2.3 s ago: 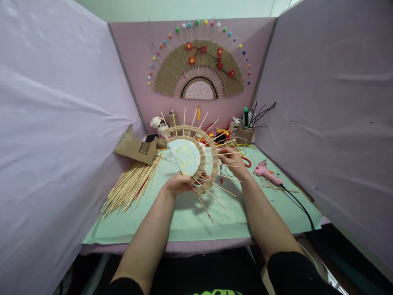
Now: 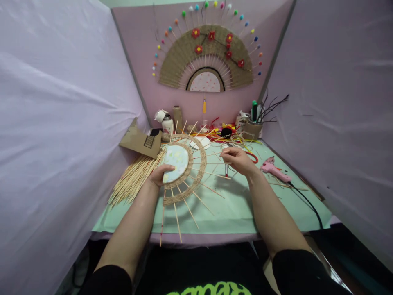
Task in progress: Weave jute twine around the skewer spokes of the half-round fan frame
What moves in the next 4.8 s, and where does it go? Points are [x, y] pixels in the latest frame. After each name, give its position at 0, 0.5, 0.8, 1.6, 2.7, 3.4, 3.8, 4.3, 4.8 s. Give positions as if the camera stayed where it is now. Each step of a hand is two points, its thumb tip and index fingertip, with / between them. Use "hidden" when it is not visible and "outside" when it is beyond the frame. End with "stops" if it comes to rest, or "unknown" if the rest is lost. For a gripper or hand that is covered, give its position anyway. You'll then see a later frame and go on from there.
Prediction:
half-round skewer fan frame: [183, 168] [187, 170] [190, 166] [184, 166] [194, 174] [196, 173] [193, 174] [194, 177] [200, 184]
jute twine strand: [219, 155] [217, 155] [219, 154] [219, 153] [220, 154] [228, 147] [230, 143] [231, 144] [223, 153]
left hand: [175, 169]/[183, 160] [179, 174]/[187, 166] [183, 171]/[187, 160] [179, 162]/[179, 152] [185, 170]/[188, 158] [185, 168]/[188, 157] [184, 167]/[187, 158] [185, 171]/[190, 161] [190, 178]/[196, 165]
right hand: [221, 156]/[222, 157] [216, 153]/[217, 155] [219, 151]/[221, 154] [221, 152]/[223, 154] [219, 153]/[220, 156] [225, 148]/[229, 152] [234, 143]/[233, 143] [234, 143]/[233, 144] [219, 153]/[220, 156]

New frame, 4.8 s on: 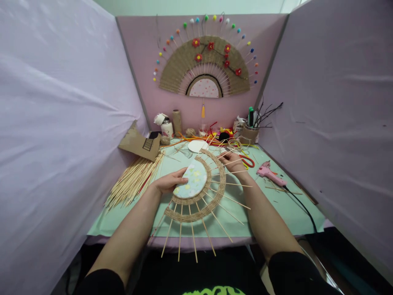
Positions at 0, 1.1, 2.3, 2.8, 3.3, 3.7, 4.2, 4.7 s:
half-round skewer fan frame: [198, 187] [199, 192] [202, 196] [202, 199] [193, 195] [183, 197] [183, 202] [186, 203]
jute twine strand: [221, 157] [230, 150] hidden hidden [203, 149] [184, 138] [185, 151] [187, 142]
left hand: [188, 181]/[194, 169] [190, 187]/[197, 172] [191, 190]/[201, 175] [201, 176]/[206, 174] [198, 153]/[201, 154] [181, 151]/[186, 150] [178, 157]/[182, 154] [183, 159]/[186, 157]
right hand: [217, 157]/[218, 160] [232, 147]/[231, 148] unknown

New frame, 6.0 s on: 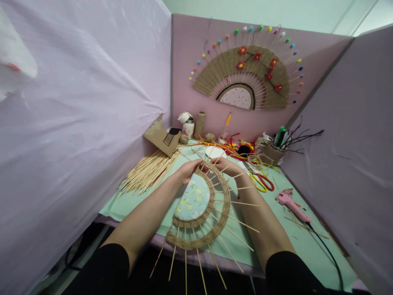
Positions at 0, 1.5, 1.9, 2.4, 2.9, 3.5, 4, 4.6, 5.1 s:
half-round skewer fan frame: [200, 206] [200, 211] [198, 209] [195, 206] [192, 207] [192, 208] [192, 206] [190, 199] [189, 198]
jute twine strand: [212, 161] [220, 154] [223, 159] [221, 175] [219, 178] [222, 173] [231, 165] [221, 174] [220, 174]
left hand: [203, 160]/[207, 165] [208, 166]/[209, 169] [206, 164]/[207, 167] [202, 158]/[206, 161] [201, 160]/[205, 164] [205, 168]/[207, 163] [202, 166]/[204, 160] [194, 159]/[195, 154] [193, 155]/[194, 153]
right hand: [207, 168]/[208, 170] [230, 150]/[225, 151] [225, 158]/[224, 158] [222, 176]/[222, 177] [220, 182]/[219, 182] [224, 174]/[224, 174] [233, 161]/[233, 165] [226, 165]/[218, 176] [227, 166]/[218, 174]

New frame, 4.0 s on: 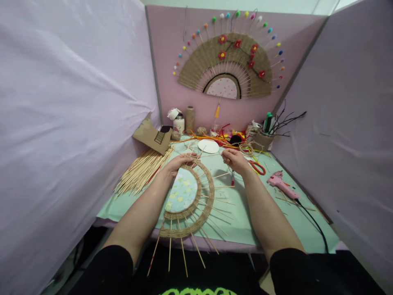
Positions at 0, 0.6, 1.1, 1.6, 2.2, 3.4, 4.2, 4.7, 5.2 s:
half-round skewer fan frame: [188, 198] [185, 192] [183, 191] [182, 190] [180, 186] [193, 160] [187, 153] [186, 152] [185, 151]
jute twine strand: [221, 156] [213, 165] [212, 165] [219, 154] [209, 167] [219, 155] [223, 148] [214, 153] [211, 155]
left hand: [193, 160]/[195, 154] [185, 154]/[186, 149] [182, 150]/[184, 148] [180, 148]/[181, 148] [174, 145]/[176, 146] [190, 158]/[192, 155] [183, 151]/[185, 147] [182, 150]/[185, 146] [181, 148]/[183, 144]
right hand: [223, 151]/[223, 155] [216, 156]/[211, 167] [217, 156]/[210, 165] [225, 147]/[219, 155] [213, 161]/[209, 167] [222, 149]/[219, 154] [227, 144]/[223, 151] [217, 153]/[214, 153] [215, 156]/[211, 155]

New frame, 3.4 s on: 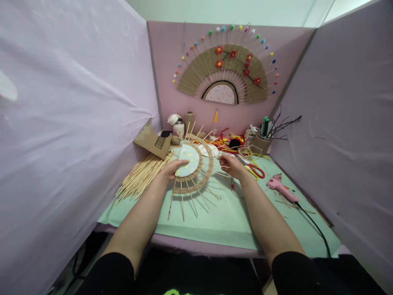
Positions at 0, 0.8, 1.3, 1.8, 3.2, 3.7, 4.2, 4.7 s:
half-round skewer fan frame: [193, 164] [187, 158] [186, 157] [184, 155] [185, 155] [180, 151] [177, 150] [177, 149]
jute twine strand: [219, 159] [222, 152] [213, 157] [211, 159] [205, 169] [209, 164] [216, 163] [206, 169]
left hand: [189, 162]/[192, 160] [183, 156]/[185, 152] [182, 154]/[185, 150] [181, 153]/[183, 149] [181, 152]/[183, 147] [177, 150]/[178, 145] [174, 149]/[174, 144] [173, 148]/[174, 144]
right hand: [221, 153]/[219, 158] [226, 149]/[222, 155] [216, 157]/[214, 157] [214, 160]/[210, 159] [206, 170]/[203, 170] [213, 165]/[209, 164] [219, 162]/[219, 164] [210, 170]/[206, 171]

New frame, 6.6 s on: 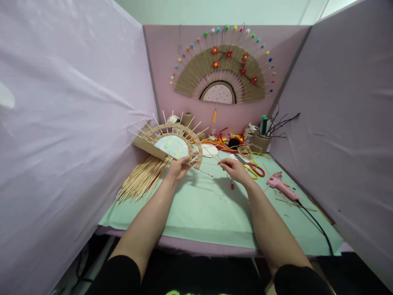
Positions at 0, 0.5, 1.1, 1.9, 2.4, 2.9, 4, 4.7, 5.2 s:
half-round skewer fan frame: [176, 145] [176, 145] [183, 136] [182, 144] [196, 150] [196, 151] [193, 150] [215, 161] [188, 147]
jute twine strand: [217, 164] [217, 168] [209, 165] [220, 164] [224, 162] [227, 163] [227, 161] [228, 174] [220, 170]
left hand: [191, 156]/[190, 147] [191, 155]/[188, 146] [200, 145]/[198, 138] [197, 153]/[200, 149] [203, 157]/[211, 156] [205, 160]/[210, 159] [196, 158]/[198, 157] [207, 169]/[216, 165] [188, 156]/[196, 145]
right hand: [220, 164]/[218, 166] [223, 167]/[218, 169] [210, 171]/[204, 172] [224, 163]/[222, 165] [224, 161]/[224, 165] [227, 159]/[230, 163] [231, 159]/[232, 161] [215, 169]/[211, 171] [239, 179]/[244, 179]

